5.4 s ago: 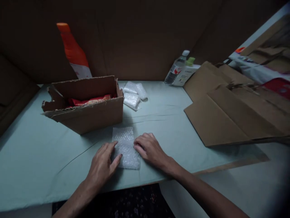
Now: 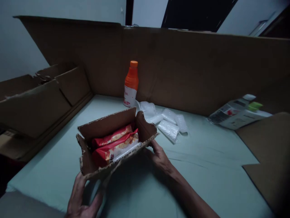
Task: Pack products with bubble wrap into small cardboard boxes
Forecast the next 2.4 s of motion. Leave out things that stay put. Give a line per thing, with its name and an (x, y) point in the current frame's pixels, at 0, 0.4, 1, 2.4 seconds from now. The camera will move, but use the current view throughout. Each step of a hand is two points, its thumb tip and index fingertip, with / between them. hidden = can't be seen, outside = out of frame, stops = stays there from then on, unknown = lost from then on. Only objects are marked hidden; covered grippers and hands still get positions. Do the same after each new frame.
small cardboard box with red snack packets: (116, 145) (112, 136) (84, 92) hidden
right hand: (142, 147)/(139, 138) (135, 142)/(134, 131) (115, 136)/(113, 126) (208, 175)/(205, 167)

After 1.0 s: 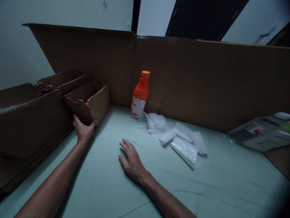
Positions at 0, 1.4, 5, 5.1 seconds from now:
small cardboard box with red snack packets: (90, 104) hidden (102, 110) (102, 110)
small cardboard box with white product carton: hidden hidden outside (178, 199)
right hand: (122, 158)/(119, 144) outside outside/(196, 208) outside/(192, 182)

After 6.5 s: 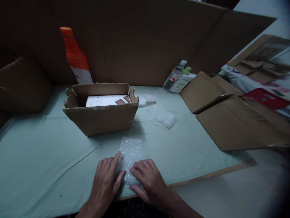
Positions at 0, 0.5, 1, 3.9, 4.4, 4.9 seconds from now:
bubble wrap sheet: (130, 159) (134, 159) (134, 161) hidden hidden (200, 140)
small bubble wrap piece: (150, 99) (150, 99) (150, 99) (150, 99) (157, 113) (166, 113)
left hand: (120, 169)/(120, 154) (120, 167)/(123, 156) (126, 166)/(129, 154) unknown
right hand: (133, 183)/(131, 176) (136, 178)/(134, 171) (139, 166)/(137, 157) (161, 128)/(157, 123) (164, 111)/(162, 111) (182, 107)/(177, 111)

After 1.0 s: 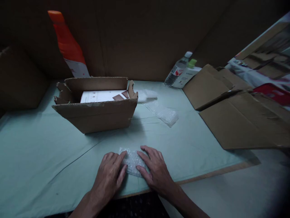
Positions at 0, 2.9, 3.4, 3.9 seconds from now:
bubble wrap sheet: (132, 162) hidden hidden (209, 143)
small bubble wrap piece: (151, 94) (151, 94) (158, 109) (168, 109)
right hand: (138, 165)/(136, 154) (161, 125)/(158, 120) (165, 107)/(164, 107) (186, 102)/(180, 107)

